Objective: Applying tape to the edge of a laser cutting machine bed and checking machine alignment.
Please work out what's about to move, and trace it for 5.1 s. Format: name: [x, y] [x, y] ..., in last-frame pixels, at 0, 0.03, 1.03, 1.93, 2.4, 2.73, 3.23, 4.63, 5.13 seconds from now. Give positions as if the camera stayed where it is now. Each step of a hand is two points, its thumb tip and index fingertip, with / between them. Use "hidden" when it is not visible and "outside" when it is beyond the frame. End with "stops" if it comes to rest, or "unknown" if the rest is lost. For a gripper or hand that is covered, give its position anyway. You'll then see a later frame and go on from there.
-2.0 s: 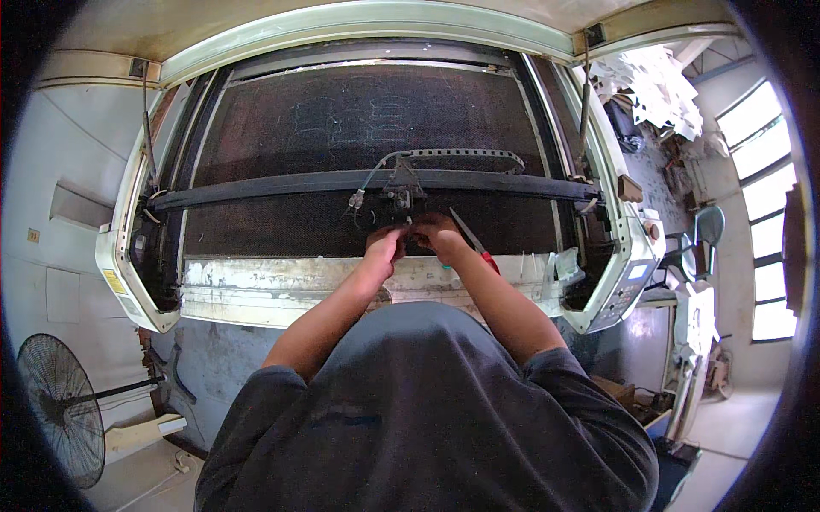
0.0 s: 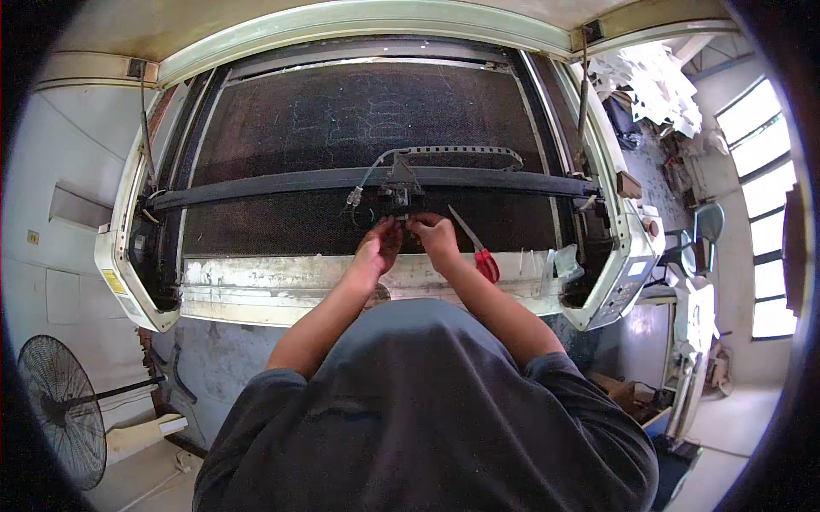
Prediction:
left hand: [385, 222]/[385, 219] [385, 222]/[385, 219] [398, 218]/[390, 218] [391, 223]/[391, 223] [404, 220]/[415, 217] [401, 222]/[409, 218] stops

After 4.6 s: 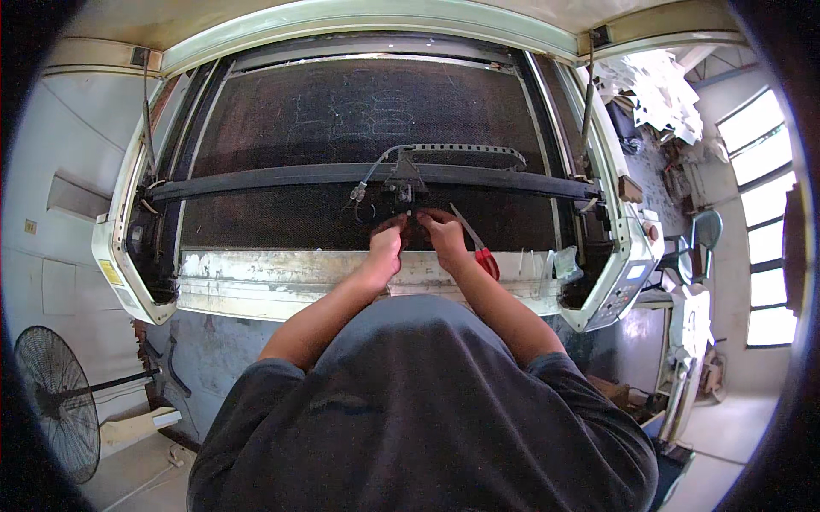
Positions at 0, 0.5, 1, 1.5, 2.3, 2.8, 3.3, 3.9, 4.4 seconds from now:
left hand: [401, 218]/[407, 217] [403, 223]/[406, 216] [399, 241]/[400, 233] [396, 238]/[397, 230] [408, 214]/[413, 216] [405, 214]/[412, 214] [407, 219]/[409, 220] [404, 211]/[395, 219] [388, 232]/[389, 239]
right hand: [420, 215]/[416, 215] [417, 217]/[411, 216] [408, 222]/[409, 219] [409, 214]/[407, 223] [423, 216]/[420, 217] [464, 244]/[460, 244] [515, 262]/[512, 261] [531, 289]/[530, 286] [520, 297]/[519, 294]

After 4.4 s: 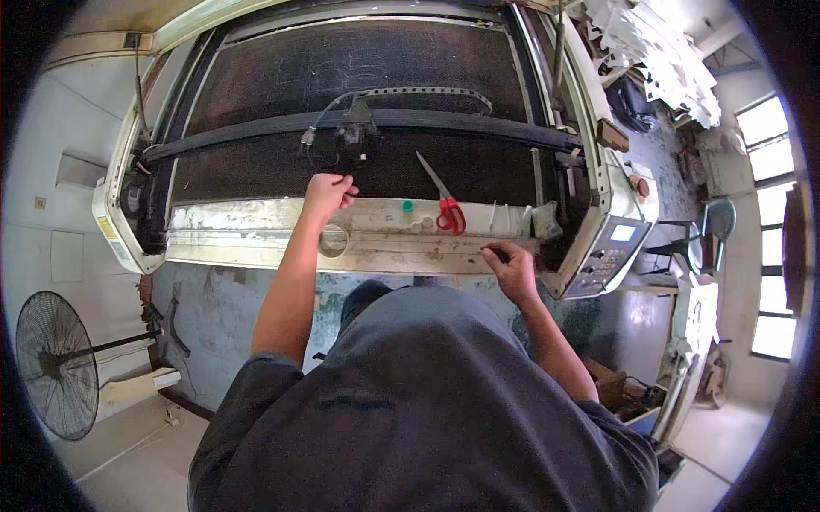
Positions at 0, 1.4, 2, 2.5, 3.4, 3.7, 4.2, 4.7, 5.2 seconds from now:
green bottle cap: [407, 206] [407, 206] [407, 206] [407, 206] [407, 206] [405, 204] [439, 245] [603, 347] [683, 281]
small white plastic container: [425, 223] [425, 223] [425, 223] [425, 223] hidden hidden [530, 336] [607, 369] [674, 312]
roll of clear tape: [332, 239] [543, 425] [579, 458] hidden hidden hidden [578, 459] [578, 459] hidden
left hand: [352, 180]/[355, 187] [390, 311]/[392, 293] [376, 346]/[368, 331] [390, 317]/[389, 306] [392, 226]/[393, 206] [405, 211]/[405, 193] [430, 243]/[428, 233] [579, 344]/[589, 335] [666, 288]/[667, 278]
right hand: [486, 251]/[487, 249] [541, 414]/[549, 423] [575, 446]/[580, 449] [556, 373]/[560, 374] [434, 235]/[430, 219] [433, 248]/[429, 236] [525, 347]/[531, 334] [595, 377]/[604, 370] [664, 320]/[671, 315]

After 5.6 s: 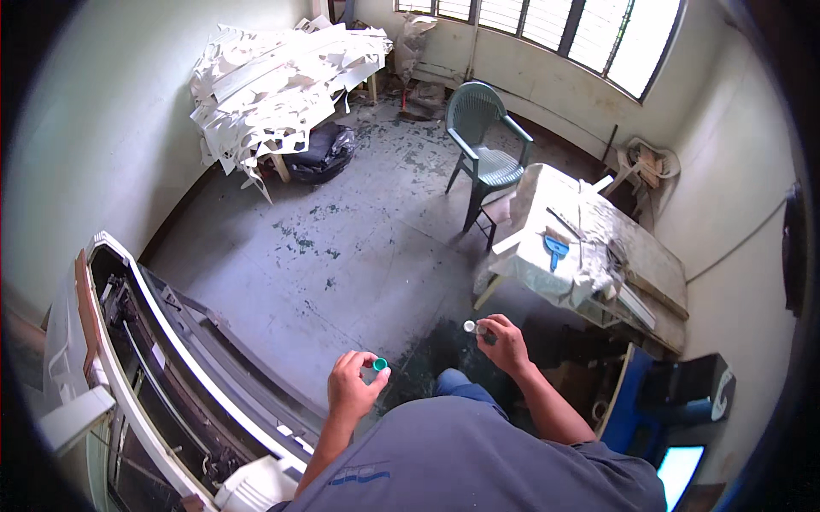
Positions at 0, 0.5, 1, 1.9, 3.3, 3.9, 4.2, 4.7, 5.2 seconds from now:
green bottle cap: [379, 365] [386, 199] [361, 132] [348, 100] [399, 243] [430, 402] [463, 497] outside outside
small white plastic container: [471, 326] [452, 199] [424, 153] [419, 65] [333, 222] [331, 420] [406, 502] outside outside
left hand: [385, 370]/[376, 362] [387, 220]/[380, 214] [362, 151]/[357, 147] [354, 111]/[348, 113] [401, 248]/[400, 260] [431, 395]/[432, 408] [457, 482]/[457, 492] outside outside
right hand: [481, 337]/[480, 325] [461, 211]/[459, 202] [431, 163]/[429, 158] [420, 63]/[421, 65] [339, 219]/[336, 221] [327, 408]/[323, 418] [395, 493]/[395, 505] outside outside

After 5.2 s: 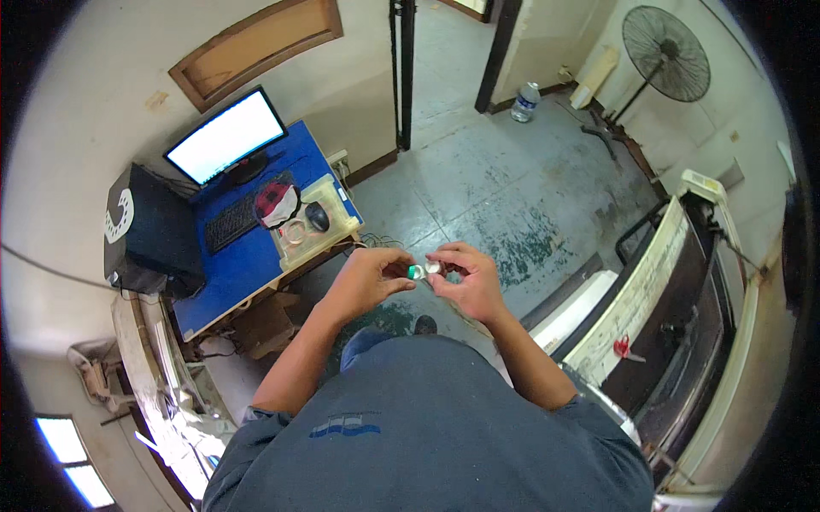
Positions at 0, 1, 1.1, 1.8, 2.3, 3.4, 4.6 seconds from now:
green bottle cap: [414, 273] [356, 243] [353, 245] [279, 275] [235, 309] [231, 331] [232, 325]
small white plastic container: [432, 268] [372, 237] [370, 237] [297, 282] [232, 311] [232, 334] [233, 328]
left hand: [411, 287]/[411, 266] [358, 253]/[355, 230] [354, 256]/[351, 231] [287, 284]/[283, 266] [240, 317]/[242, 297] [238, 340]/[227, 331] [245, 338]/[234, 323]
right hand: [435, 278]/[431, 257] [374, 245]/[370, 228] [371, 247]/[367, 230] [301, 287]/[295, 273] [245, 311]/[220, 307] [231, 334]/[232, 324] [225, 316]/[221, 308]

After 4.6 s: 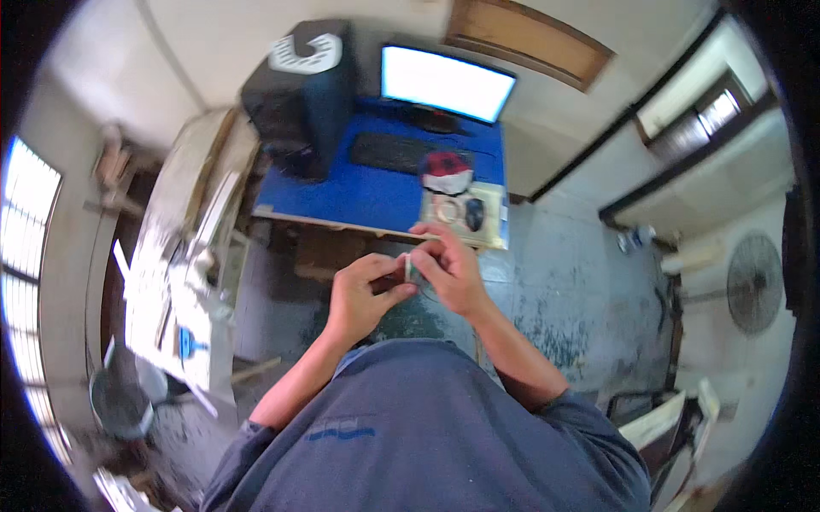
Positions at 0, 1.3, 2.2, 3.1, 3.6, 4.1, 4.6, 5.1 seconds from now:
green bottle cap: [409, 266] [575, 331] hidden hidden hidden hidden hidden hidden
small white plastic container: [407, 270] [567, 339] [523, 320] [330, 245] hidden hidden hidden hidden
left hand: [411, 288]/[404, 264] [570, 339]/[579, 331] [536, 295]/[533, 298] [326, 230]/[326, 226] [310, 226]/[317, 224] [323, 238]/[320, 230] [435, 294]/[434, 291] [559, 342]/[561, 342]
right hand: [417, 256]/[412, 244] [542, 472]/[545, 477] [543, 312]/[546, 301] [480, 367]/[484, 359] [446, 421]/[447, 424] [470, 417]/[471, 419] [588, 453]/[585, 455] [550, 479]/[539, 489]

